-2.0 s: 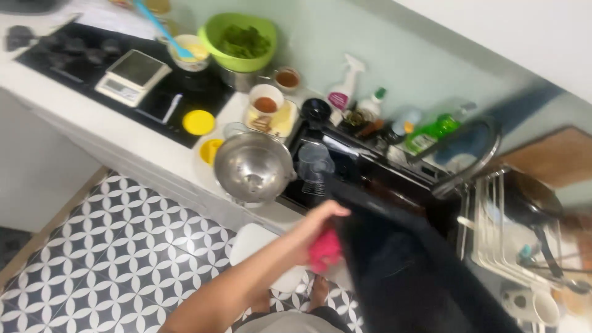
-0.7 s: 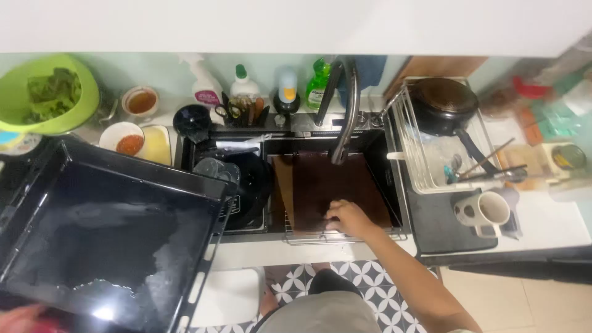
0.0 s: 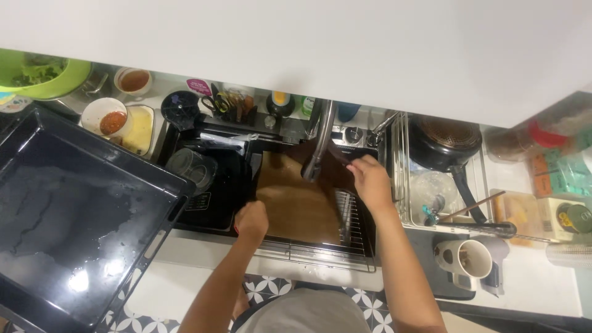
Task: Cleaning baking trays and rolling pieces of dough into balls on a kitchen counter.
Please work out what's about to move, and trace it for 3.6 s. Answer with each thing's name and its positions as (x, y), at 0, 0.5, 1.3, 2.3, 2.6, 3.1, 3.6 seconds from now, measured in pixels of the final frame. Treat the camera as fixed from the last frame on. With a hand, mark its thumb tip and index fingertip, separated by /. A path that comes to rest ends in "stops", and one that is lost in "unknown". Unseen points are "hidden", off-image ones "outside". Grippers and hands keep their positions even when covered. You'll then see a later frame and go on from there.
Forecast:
pink dishcloth: (238, 227) (236, 167) (265, 225) (304, 194) (314, 186) (309, 193) (302, 201)
dark brown baking mat: (331, 165) (330, 197) (310, 247) hidden hidden hidden hidden
light brown baking mat: (296, 203) (269, 186) (307, 209) (324, 207) stops
left hand: (261, 214)/(260, 217) (250, 149)/(252, 146) (269, 217)/(256, 208) (241, 294)/(237, 288) (296, 185)/(284, 181) (298, 180)/(288, 175) (295, 208)/(285, 193)
right hand: (349, 168)/(352, 167) (320, 240)/(322, 236) (338, 198)/(346, 185) (286, 166)/(275, 143) (313, 182)/(286, 184) (298, 173)/(282, 175) (299, 159)/(294, 153)

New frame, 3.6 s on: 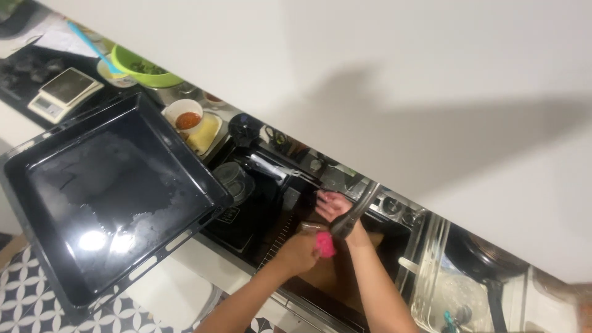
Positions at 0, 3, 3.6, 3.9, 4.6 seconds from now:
pink dishcloth: (325, 244) (325, 230) stops
left hand: (316, 249)/(311, 231) (340, 292)/(346, 280) (338, 288)/(345, 278) (327, 295)/(335, 283) outside
right hand: (335, 203)/(332, 197) outside outside outside outside

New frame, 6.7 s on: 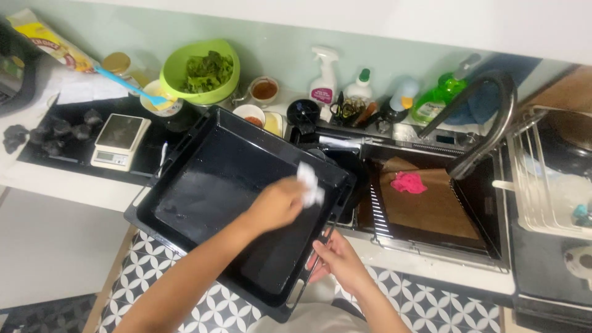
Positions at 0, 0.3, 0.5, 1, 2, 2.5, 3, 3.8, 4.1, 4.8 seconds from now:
black baking tray: (242, 205) (242, 211) (247, 216) (238, 211) (241, 207) (239, 203) (231, 205) (231, 197) (234, 200) (229, 194)
white paper towel: (309, 185) (312, 200) (250, 144) (173, 202) (207, 131) (315, 196) (186, 230) (282, 206) (221, 155) hidden
left hand: (299, 202)/(309, 189) (294, 221)/(308, 214) (232, 160)/(251, 145) (179, 224)/(182, 204) (244, 161)/(224, 138) (305, 223)/(315, 206) (215, 246)/(203, 255) (277, 240)/(285, 211) (226, 178)/(230, 154) (308, 184)/(319, 156)
right hand: (317, 243)/(315, 242) (315, 241)/(312, 241) (321, 229)/(319, 235) (324, 221)/(324, 237) (326, 213)/(322, 225) (326, 208)/(316, 209) (327, 208)/(316, 224) (326, 205)/(315, 217) (323, 203)/(313, 218) (316, 204)/(305, 219)

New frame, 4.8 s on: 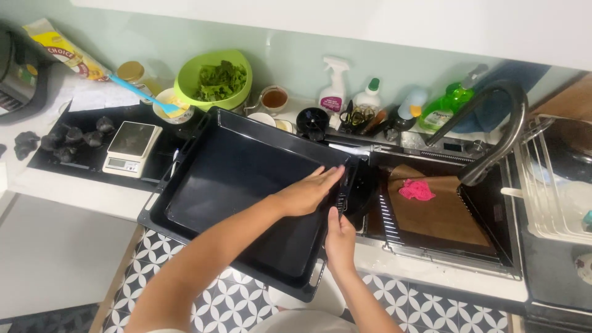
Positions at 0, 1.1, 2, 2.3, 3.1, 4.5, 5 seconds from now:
white paper towel: hidden (334, 169) (296, 188) (218, 300) hidden hidden hidden
white trash bin lid: (305, 298) (305, 298) (305, 298) (317, 294) (317, 312) hidden hidden
left hand: (326, 189)/(337, 161) (329, 173)/(326, 172) (289, 181)/(295, 184) (206, 298)/(211, 301) (299, 274)/(296, 265) outside outside
right hand: (334, 209)/(324, 224) (332, 203)/(322, 215) (345, 216)/(331, 227) (336, 291)/(355, 270) (332, 321)/(338, 297) unknown

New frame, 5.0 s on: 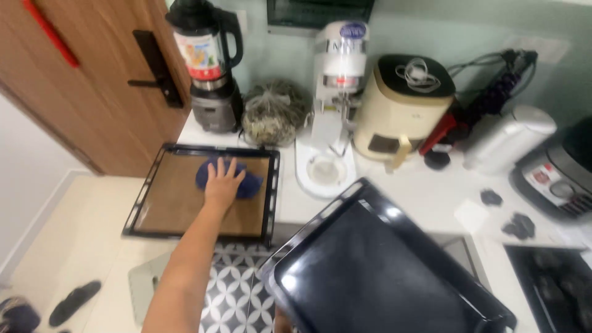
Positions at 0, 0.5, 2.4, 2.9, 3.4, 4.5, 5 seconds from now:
black baking tray: hidden (295, 215) hidden hidden (67, 210) (180, 213) hidden
dark blue cloth: (228, 178) (250, 124) hidden hidden (100, 320) (186, 261) (270, 265)
baking tray with brown liner: (205, 192) (205, 192) (205, 192) (211, 206) (222, 204) (220, 203) (220, 191)
left hand: (234, 178)/(241, 164) (244, 158)/(255, 134) unknown

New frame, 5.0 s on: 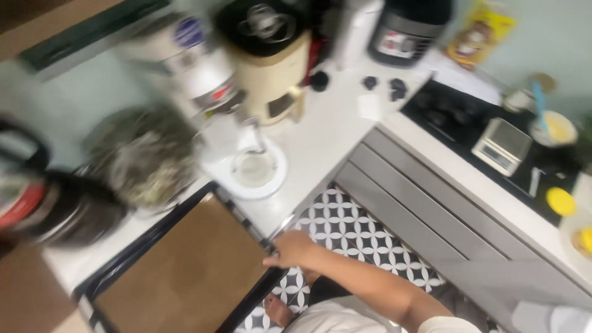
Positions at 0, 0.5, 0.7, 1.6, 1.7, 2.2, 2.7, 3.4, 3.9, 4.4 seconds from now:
dark blue cloth: (289, 284) (321, 232) (394, 192) (324, 98) (324, 98) (324, 98) hidden hidden hidden hidden
white plastic dough scraper: (370, 106) (370, 106) (370, 106) (357, 108) (349, 107) (331, 105) stops
black dough piece: (370, 82) (370, 82) (370, 82) (370, 82) (370, 82) (371, 85) (379, 81) (402, 103) (403, 103) (415, 92)
right hand: (270, 261)/(289, 251) (454, 214)/(438, 215) (415, 176)/(402, 179) (420, 90)/(418, 88) (428, 79)/(428, 77) (525, 23)/(511, 29) (507, 159)/(512, 165) (503, 161)/(506, 167) (501, 162)/(504, 168) (500, 116)/(510, 115)

